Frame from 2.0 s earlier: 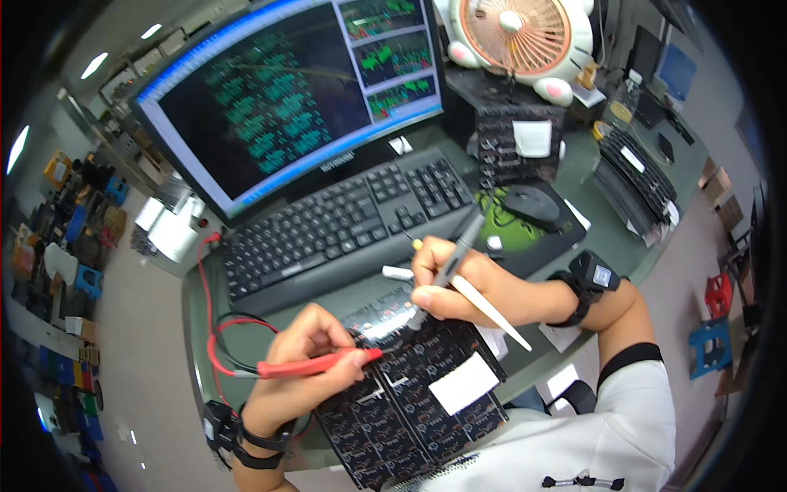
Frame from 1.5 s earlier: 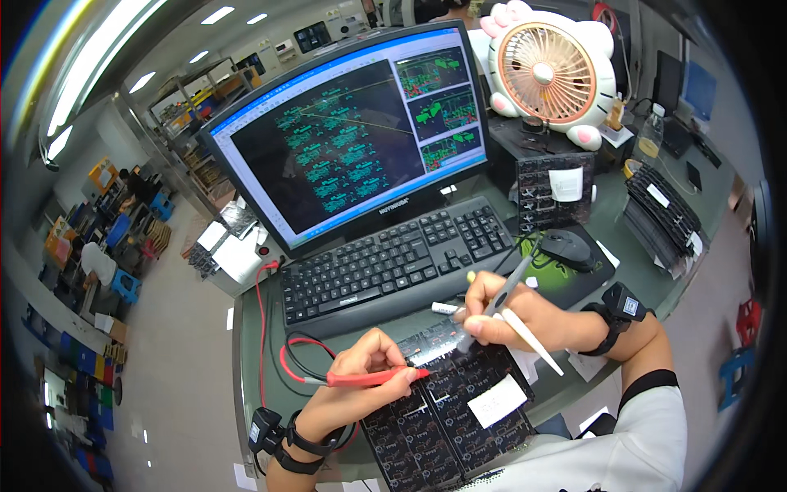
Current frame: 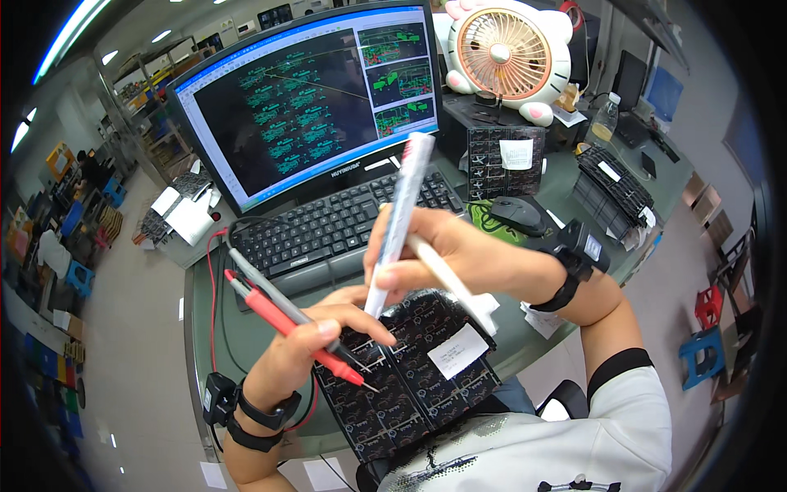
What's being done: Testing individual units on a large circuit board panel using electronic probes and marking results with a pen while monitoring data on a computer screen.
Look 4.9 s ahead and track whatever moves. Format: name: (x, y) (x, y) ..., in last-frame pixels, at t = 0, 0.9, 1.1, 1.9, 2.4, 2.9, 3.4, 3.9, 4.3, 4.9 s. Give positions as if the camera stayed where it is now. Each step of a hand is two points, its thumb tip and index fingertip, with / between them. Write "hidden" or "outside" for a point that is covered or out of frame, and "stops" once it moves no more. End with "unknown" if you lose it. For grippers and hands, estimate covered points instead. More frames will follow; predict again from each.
red test probe: (299, 336) (303, 337) (311, 332) (308, 342) (317, 353) (294, 331) (220, 279) (242, 275) (252, 274) (260, 270)
gray test probe: (299, 317) (307, 314) (314, 308) (317, 324) (327, 329) (296, 306) (219, 256) (237, 254) (247, 249) (260, 247)
white paint marker: (398, 221) (424, 269) (415, 261) (440, 258) (435, 273) (509, 346) (458, 214) (431, 166) (501, 193) (463, 280)
white craft knife with yellow collar: (443, 273) (441, 300) (434, 294) (452, 298) (448, 304) (501, 325) (495, 246) (451, 186) (534, 244) (477, 301)
black circuit board panel with label: (408, 381) (395, 380) (396, 382) (402, 378) (407, 382) (403, 379) (342, 286) (359, 261) (367, 269) (370, 268)
left hand: (331, 323)/(387, 340) (343, 350)/(360, 395) (363, 343)/(375, 380) (345, 356)/(363, 399) (357, 367)/(364, 409) (331, 333)/(366, 368) (237, 268)/(286, 258) (279, 255)/(271, 285) (289, 254)/(277, 281) (297, 253)/(284, 279)
right hand: (380, 279)/(371, 257) (380, 316)/(388, 298) (378, 302)/(386, 287) (397, 307)/(415, 291) (399, 312)/(414, 296) (487, 389)/(469, 362) (408, 221)/(410, 200) (395, 160)/(398, 153) (466, 198)/(442, 172) (426, 304)/(441, 286)

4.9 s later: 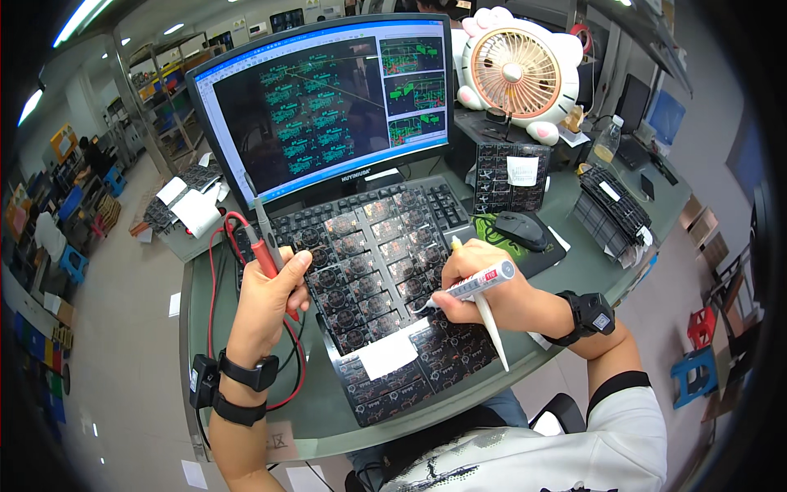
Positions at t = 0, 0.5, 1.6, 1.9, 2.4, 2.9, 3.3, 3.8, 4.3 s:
red test probe: (268, 266) (268, 264) (207, 379) (289, 375) (315, 385) (312, 382) (302, 381) (314, 379) (316, 385)
gray test probe: (271, 242) (271, 240) (181, 357) (286, 341) (313, 351) (305, 353) (294, 352) (310, 349) (313, 351)
white paint marker: (470, 287) (504, 250) (439, 266) (434, 278) (441, 276) (388, 303) (444, 217) (458, 278) (458, 278)
white craft knife with yellow collar: (483, 307) (517, 282) (476, 291) (468, 303) (492, 286) (446, 326) (503, 246) (503, 243) (467, 347)
black circuit board panel with label: (379, 271) (380, 269) (394, 387) (405, 391) (406, 403) (409, 405) (415, 387) (394, 402) (390, 410)
left hand: (307, 251)/(292, 276) (307, 251)/(290, 275) (156, 319)/(218, 332) (310, 354)/(354, 401) (344, 368)/(365, 407) (340, 374)/(360, 406) (328, 368)/(348, 402) (344, 366)/(347, 400) (347, 370)/(349, 402)
right hand: (432, 309)/(448, 291) (460, 266)/(476, 255) (411, 296)/(419, 273) (411, 311)/(416, 289) (424, 275)/(428, 285) (375, 334)/(373, 316) (420, 210)/(416, 216) (442, 250)/(441, 240) (418, 375)/(408, 357)

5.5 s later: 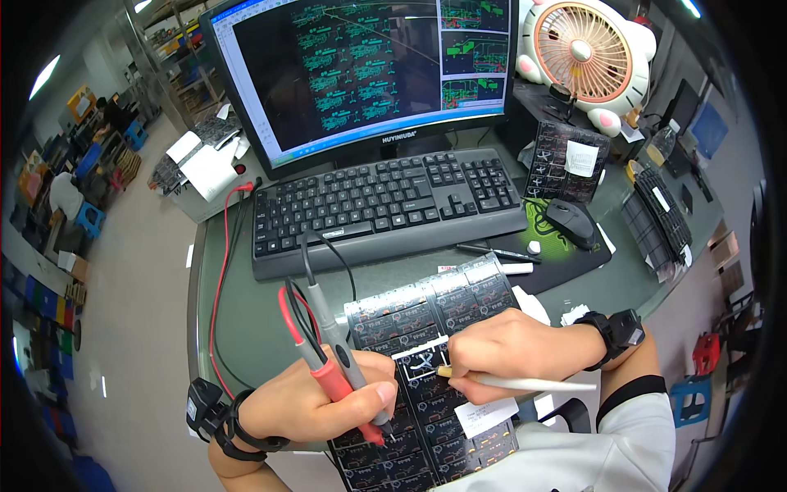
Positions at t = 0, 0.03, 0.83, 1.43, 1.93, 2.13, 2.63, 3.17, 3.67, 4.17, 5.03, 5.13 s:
red test probe: (346, 401) (346, 400) (255, 457) (303, 346) (333, 325) (333, 326) (329, 307) (329, 294) (360, 334) stops
gray test probe: (344, 357) (344, 356) (198, 435) (283, 316) (317, 300) (319, 302) (310, 279) (307, 274) (330, 300) (335, 311) (330, 304) (333, 304)
white craft knife with yellow collar: (514, 381) (514, 377) (587, 237) (616, 179) (601, 182) (596, 178) (604, 175) (613, 178) (590, 210) (518, 202) (495, 185) (497, 189)
black circuit board panel with label: (421, 418) (421, 417) (429, 311) (556, 162) (550, 166) (549, 160) (557, 157) (563, 158) stops
left hand: (382, 390)/(380, 419) (381, 390)/(380, 419) (233, 443)/(306, 383) (275, 293)/(341, 326) (322, 274)/(368, 317) (320, 280)/(373, 320) (312, 250)/(361, 290) (356, 280)/(360, 271) (403, 340)/(389, 323) (395, 340)/(382, 323) (399, 339)/(384, 323) (403, 342)/(388, 326)
right hand: (456, 384)/(470, 368) (458, 384)/(470, 370) (511, 226)/(514, 242) (603, 153)/(601, 162) (587, 163)/(595, 165) (586, 159)/(594, 162) (592, 155)/(601, 145) (610, 153)/(626, 135) (573, 161)/(553, 156) (501, 179)/(500, 178) (485, 167)/(488, 164) (483, 167)/(485, 167)

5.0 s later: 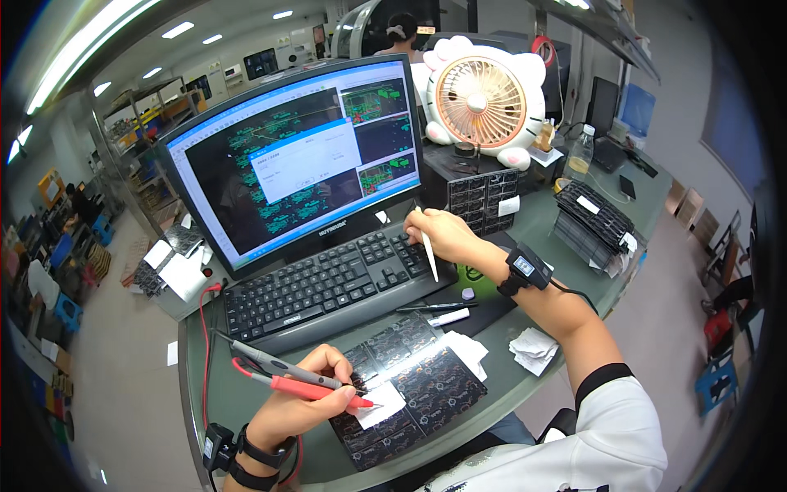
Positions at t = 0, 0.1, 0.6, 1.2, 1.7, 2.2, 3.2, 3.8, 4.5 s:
red test probe: (320, 392) (322, 393) (320, 392) (324, 390) (277, 343) stops
gray test probe: (295, 371) (298, 371) (297, 371) (300, 368) (261, 330) (266, 329) (255, 325) stops
white craft knife with yellow collar: (428, 248) (429, 252) (445, 255) (453, 252) (437, 326) (434, 328) (444, 334) (448, 333) (445, 323)
left hand: (355, 391)/(341, 381) (359, 392)/(344, 382) (353, 388)/(345, 378) (361, 390)/(347, 380) (275, 320)/(291, 331) stops
right hand: (415, 235)/(417, 232) (412, 236)/(415, 235) (420, 236)/(421, 239) (437, 235)/(443, 234) (414, 354)/(402, 316) (412, 354)/(400, 322) (423, 361)/(406, 327) (426, 363)/(411, 327) (425, 348)/(411, 314)

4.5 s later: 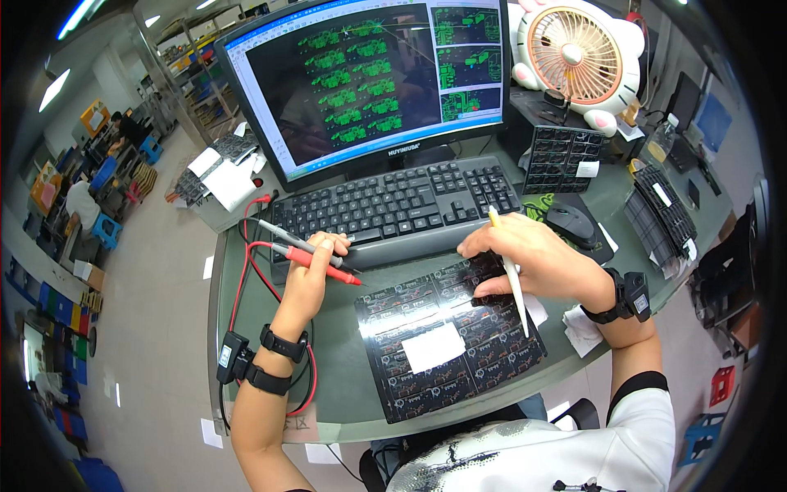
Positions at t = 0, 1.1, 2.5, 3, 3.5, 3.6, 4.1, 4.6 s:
red test probe: (321, 267) (312, 263) (305, 270) (307, 267) (299, 260) (300, 262) (283, 262) (295, 295)
gray test probe: (301, 245) (300, 247) (295, 252) (297, 249) (288, 244) (288, 246) (269, 247) (279, 270)
white craft knife with yellow collar: (510, 273) (569, 214) (496, 194) (526, 207) (533, 357) (528, 364) (564, 345) (576, 322)
black circuit board panel with label: (448, 337) (449, 336) (449, 336) (449, 336) (444, 333) (444, 333) (446, 328) (438, 265)
left hand: (324, 242)/(342, 255) (307, 234)/(329, 257) (305, 243)/(318, 269) (306, 241)/(323, 268) (297, 235)/(316, 261) (296, 236)/(315, 261) (275, 231)/(300, 251) (283, 258)/(318, 287)
right hand: (484, 296)/(477, 254) (525, 183)/(525, 190) (481, 179)/(483, 177) (512, 190)/(516, 187) (506, 382)/(499, 334) (505, 383)/(501, 343) (538, 323)/(521, 307) (539, 280)/(536, 261)

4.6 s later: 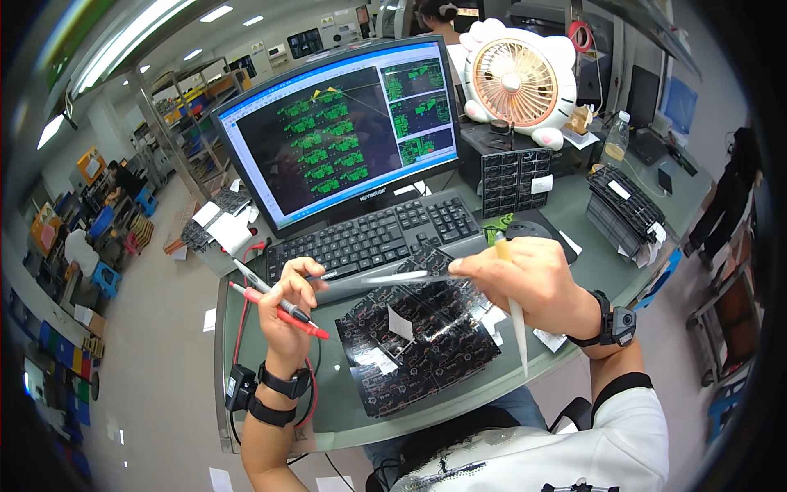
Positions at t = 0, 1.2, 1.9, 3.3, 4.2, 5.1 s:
red test probe: (287, 315) (248, 327) (305, 344) (333, 308) (363, 328) (364, 327)
gray test probe: (273, 295) (241, 293) (306, 312) (323, 282) (351, 315) (348, 309)
white craft knife with yellow collar: (515, 310) (484, 217) (477, 291) (538, 330) (541, 253) (537, 257)
black circuit board panel with label: (400, 283) (424, 291) (451, 346) stops
black circuit board panel with white lines: (375, 284) (264, 323) (371, 369) (394, 365) stops
left hand: (276, 286)/(305, 308) (249, 302)/(269, 322) (327, 326)/(328, 354) (349, 287)/(367, 315) (385, 326)/(393, 319) (386, 321)/(396, 322)
right hand: (477, 281)/(466, 264) (453, 225)/(447, 222) (446, 297)/(451, 281) (506, 363)/(525, 326) (528, 253)/(524, 229) (526, 253)/(524, 236)

